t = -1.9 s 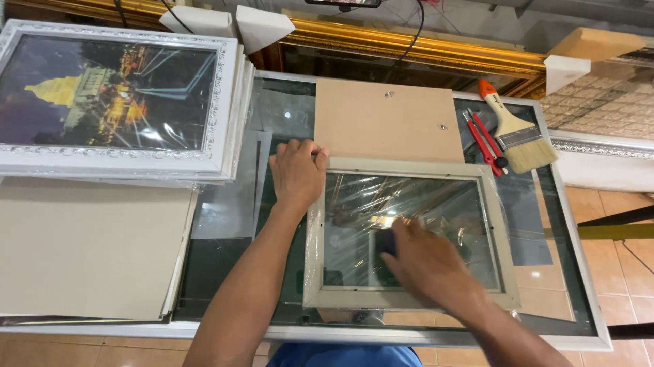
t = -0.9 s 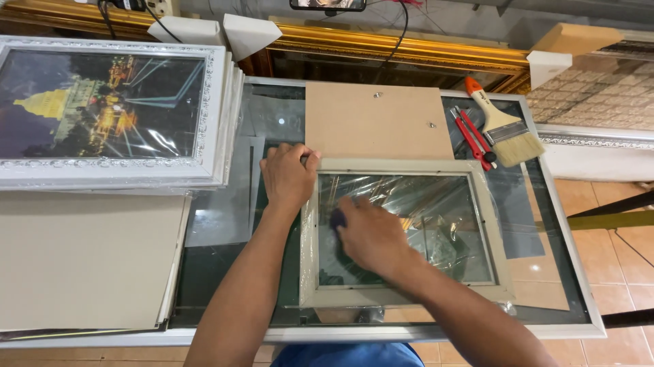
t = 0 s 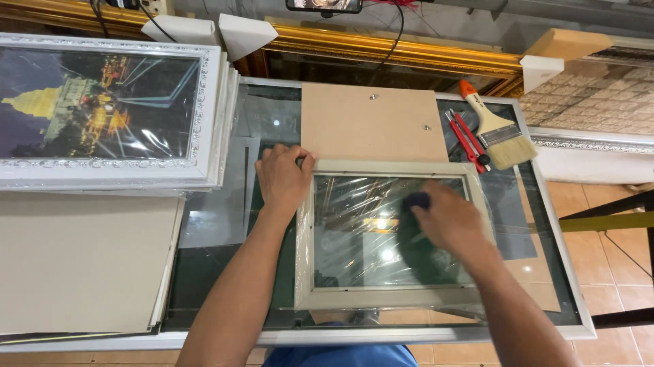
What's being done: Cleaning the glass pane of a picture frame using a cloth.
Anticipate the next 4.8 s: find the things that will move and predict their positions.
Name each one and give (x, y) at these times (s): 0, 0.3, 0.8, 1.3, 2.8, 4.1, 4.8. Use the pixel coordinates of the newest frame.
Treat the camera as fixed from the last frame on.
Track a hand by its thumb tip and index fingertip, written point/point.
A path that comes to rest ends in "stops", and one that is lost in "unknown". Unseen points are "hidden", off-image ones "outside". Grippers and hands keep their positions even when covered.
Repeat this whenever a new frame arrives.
dark navy cloth: (417, 203) (387, 206) (321, 248) (319, 189) (386, 201) (455, 199) (329, 211)
right hand: (418, 210)/(426, 203) (391, 210)/(392, 197) (332, 258)/(328, 244) (330, 194)/(330, 181) (385, 212)/(398, 200) (455, 207)/(464, 193) (337, 223)/(347, 206)

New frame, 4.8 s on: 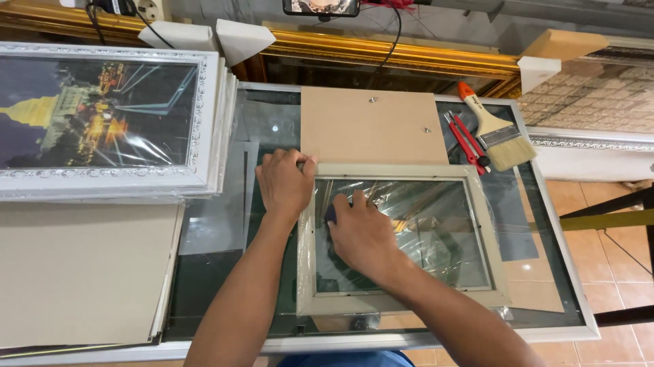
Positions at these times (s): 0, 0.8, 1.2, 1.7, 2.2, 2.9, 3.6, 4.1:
dark navy cloth: (331, 215) (336, 226) (458, 236) (397, 250) (339, 278) (415, 193) (446, 272) (403, 236)
right hand: (340, 227)/(350, 210) (345, 240)/(344, 216) (456, 250)/(458, 227) (405, 267)/(394, 247) (350, 291)/(337, 274) (422, 202)/(421, 188) (457, 286)/(443, 266) (403, 247)/(408, 229)

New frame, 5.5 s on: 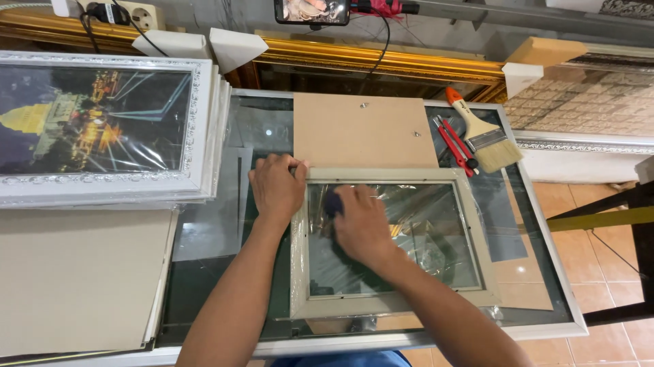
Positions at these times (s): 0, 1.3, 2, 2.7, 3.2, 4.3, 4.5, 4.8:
dark navy cloth: (333, 205) (317, 218) (449, 193) (354, 274) (468, 254) (338, 219) (324, 216) (443, 214)
right hand: (337, 219)/(338, 194) (325, 225)/(320, 210) (454, 196)/(445, 180) (377, 273)/(356, 263) (479, 262)/(464, 249) (349, 228)/(344, 209) (330, 226)/(326, 206) (444, 220)/(443, 205)

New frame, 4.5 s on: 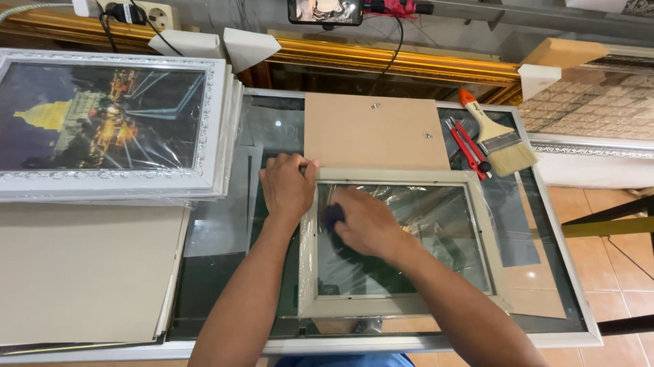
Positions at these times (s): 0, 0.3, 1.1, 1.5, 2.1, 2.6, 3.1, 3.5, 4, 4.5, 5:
dark navy cloth: (334, 216) (455, 215) (371, 277) (452, 213) (388, 196) (326, 211) (454, 208) (334, 222) (422, 237) (444, 213) (422, 222)
right hand: (340, 226)/(335, 206) (456, 221)/(455, 206) (386, 290)/(370, 267) (455, 221)/(453, 207) (394, 202)/(396, 187) (337, 216)/(335, 201) (455, 213)/(452, 201) (345, 226)/(340, 214) (431, 250)/(433, 236) (444, 220)/(448, 205) (422, 229)/(424, 214)

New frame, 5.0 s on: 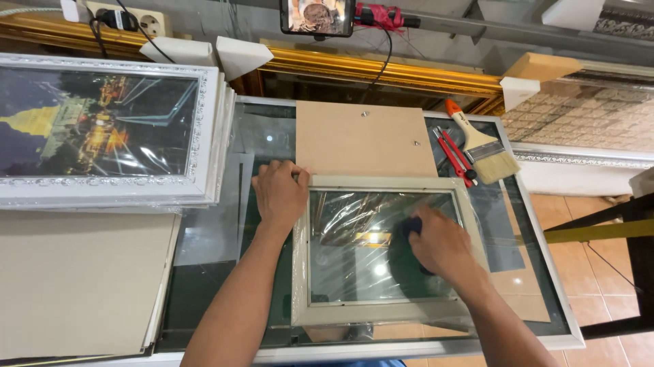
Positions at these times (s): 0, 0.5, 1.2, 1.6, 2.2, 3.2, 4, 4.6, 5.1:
dark navy cloth: (413, 228) (418, 236) (432, 203) (361, 217) (395, 226) (426, 206) (431, 205) (360, 207) (319, 260)
right hand: (413, 236)/(415, 221) (422, 242)/(421, 228) (437, 207)/(442, 195) (367, 223)/(368, 208) (399, 234)/(394, 216) (426, 215)/(427, 194) (427, 213)/(426, 192) (365, 216)/(362, 195) (329, 271)/(315, 254)

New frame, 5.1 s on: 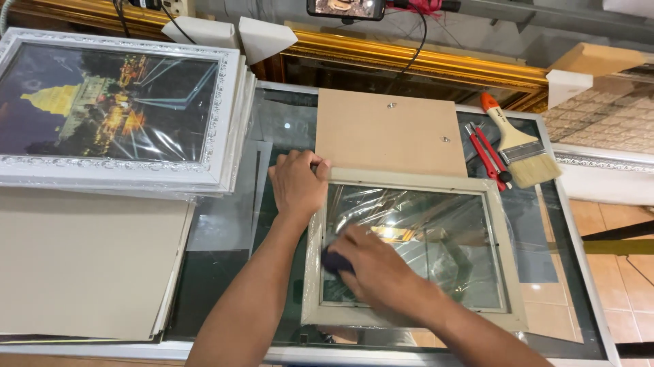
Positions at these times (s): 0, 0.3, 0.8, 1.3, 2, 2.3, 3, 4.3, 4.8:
dark navy cloth: (336, 261) (455, 278) (331, 244) (436, 216) (443, 205) (337, 193) (336, 192) (414, 222) (423, 233)
left hand: (325, 165)/(319, 168) (326, 165)/(321, 169) (327, 163)/(318, 165) (326, 161)/(319, 167) (327, 161)/(320, 167) (327, 164)/(318, 167) (330, 164)/(321, 169) (418, 220)/(414, 207) (424, 237)/(422, 211)
right hand: (345, 274)/(332, 255) (456, 294)/(447, 270) (336, 256)/(330, 232) (434, 223)/(451, 217) (440, 209)/(459, 200) (343, 203)/(354, 186) (338, 201)/(338, 180) (412, 239)/(428, 206) (415, 229)/(411, 230)

